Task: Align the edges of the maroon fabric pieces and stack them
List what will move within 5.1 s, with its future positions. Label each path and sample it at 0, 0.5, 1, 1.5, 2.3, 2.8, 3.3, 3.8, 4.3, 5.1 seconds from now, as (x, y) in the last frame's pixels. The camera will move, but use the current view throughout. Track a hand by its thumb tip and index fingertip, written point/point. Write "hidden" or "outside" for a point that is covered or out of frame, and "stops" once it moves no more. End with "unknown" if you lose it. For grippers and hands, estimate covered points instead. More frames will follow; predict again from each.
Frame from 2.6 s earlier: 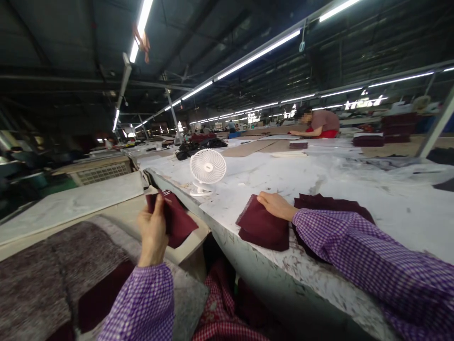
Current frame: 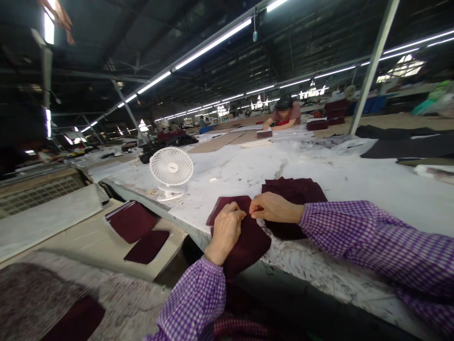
maroon fabric piece: (248, 242) (248, 244) (247, 245) (239, 246) (233, 248) (232, 250) (233, 248) (233, 248) (296, 206) (292, 195)
maroon fabric piece: (231, 202) (231, 202) (231, 202) (231, 202) (231, 202) (231, 202) (231, 202) (231, 202) (230, 220) (187, 200)
left hand: (243, 213)/(247, 220) (243, 212)/(246, 220) (240, 217)/(245, 215) (222, 222)/(227, 226) (215, 228)/(220, 230) (207, 230)/(214, 230) (208, 230)/(214, 232) (214, 219)/(222, 212) (224, 241)/(215, 227) (166, 206)/(163, 212)
right hand: (254, 215)/(254, 216) (253, 209)/(244, 213) (252, 212)/(243, 214) (258, 214)/(240, 218) (245, 216)/(223, 224) (241, 215)/(216, 226) (239, 215)/(216, 226) (234, 222)/(236, 220) (290, 184)/(285, 185) (238, 227)/(231, 222)

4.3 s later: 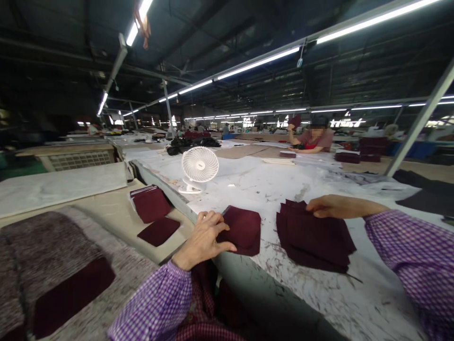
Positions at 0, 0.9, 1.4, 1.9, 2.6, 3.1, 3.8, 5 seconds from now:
maroon fabric piece: (317, 235) (318, 223) stops
maroon fabric piece: (241, 229) (206, 199) (272, 241) (248, 213) (258, 219) (256, 213) (240, 224) (249, 250)
maroon fabric piece: hidden (238, 226) (234, 223) (232, 221) (230, 218) (232, 231) hidden (246, 216)
left hand: (238, 247)/(231, 231) (194, 199)/(190, 203) (244, 246)/(246, 250) (223, 203)/(220, 209) (226, 221)/(230, 214) (233, 222)/(240, 234) (244, 202)/(239, 204) (249, 224)/(258, 223)
right hand: (313, 210)/(307, 211) (253, 238)/(246, 231) unknown

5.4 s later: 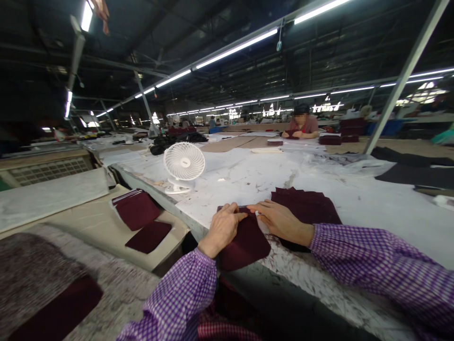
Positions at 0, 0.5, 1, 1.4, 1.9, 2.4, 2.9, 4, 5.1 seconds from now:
maroon fabric piece: (245, 242) (245, 242) (244, 242) (241, 242) (238, 244) (236, 244) (235, 244) (303, 220) (306, 207)
maroon fabric piece: (241, 208) (241, 208) (241, 208) (241, 208) (241, 208) (241, 208) (241, 208) (235, 224) (239, 247)
left hand: (242, 217)/(249, 216) (241, 218)/(249, 215) (241, 217)/(249, 216) (229, 217)/(237, 220) (228, 219)/(233, 219) (216, 222)/(219, 225) (209, 222)/(215, 225) (226, 234)/(226, 226) (247, 215)/(239, 208)
right hand: (260, 215)/(247, 210) (261, 215)/(247, 210) (260, 217)/(246, 212) (265, 220)/(245, 215) (256, 219)/(237, 221) (247, 218)/(225, 221) (243, 216)/(220, 222) (300, 197)/(297, 196) (260, 276)/(247, 251)

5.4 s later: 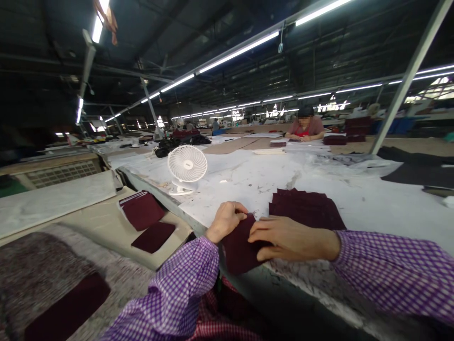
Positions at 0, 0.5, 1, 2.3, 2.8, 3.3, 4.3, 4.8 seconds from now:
maroon fabric piece: (242, 246) (249, 244) (250, 246) (237, 248) (231, 252) (228, 253) (238, 256) (309, 221)
left hand: (245, 216)/(248, 213) (242, 217)/(248, 215) (245, 217)/(250, 221) (229, 225)/(232, 226) (222, 229)/(223, 230) (214, 229)/(217, 231) (217, 234)/(222, 233) (214, 238)/(218, 240)
right hand: (257, 253)/(251, 242) (259, 227)/(253, 222) (260, 226)/(253, 221) (259, 217)/(243, 221) (249, 221)/(229, 224) (247, 221)/(226, 226) (239, 222)/(241, 225) (307, 195)/(312, 199)

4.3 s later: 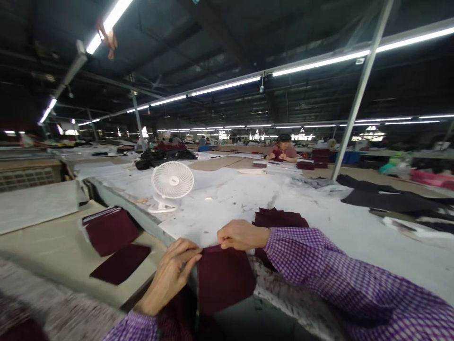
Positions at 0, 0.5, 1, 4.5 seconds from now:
maroon fabric piece: (225, 278) (288, 240) (287, 242) hidden
left hand: (200, 257)/(205, 255) (197, 261)/(202, 263) (194, 269)/(199, 272) unknown
right hand: (224, 243)/(226, 245) (285, 215)/(289, 219) (284, 220)/(292, 223) unknown

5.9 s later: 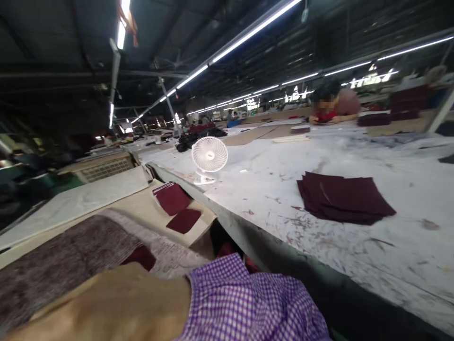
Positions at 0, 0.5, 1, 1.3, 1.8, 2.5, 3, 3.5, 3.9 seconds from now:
mottled gray panel with maroon piece: hidden (255, 211) (268, 209) (267, 207) (266, 207) (264, 206) (264, 208) (264, 208) (261, 206)

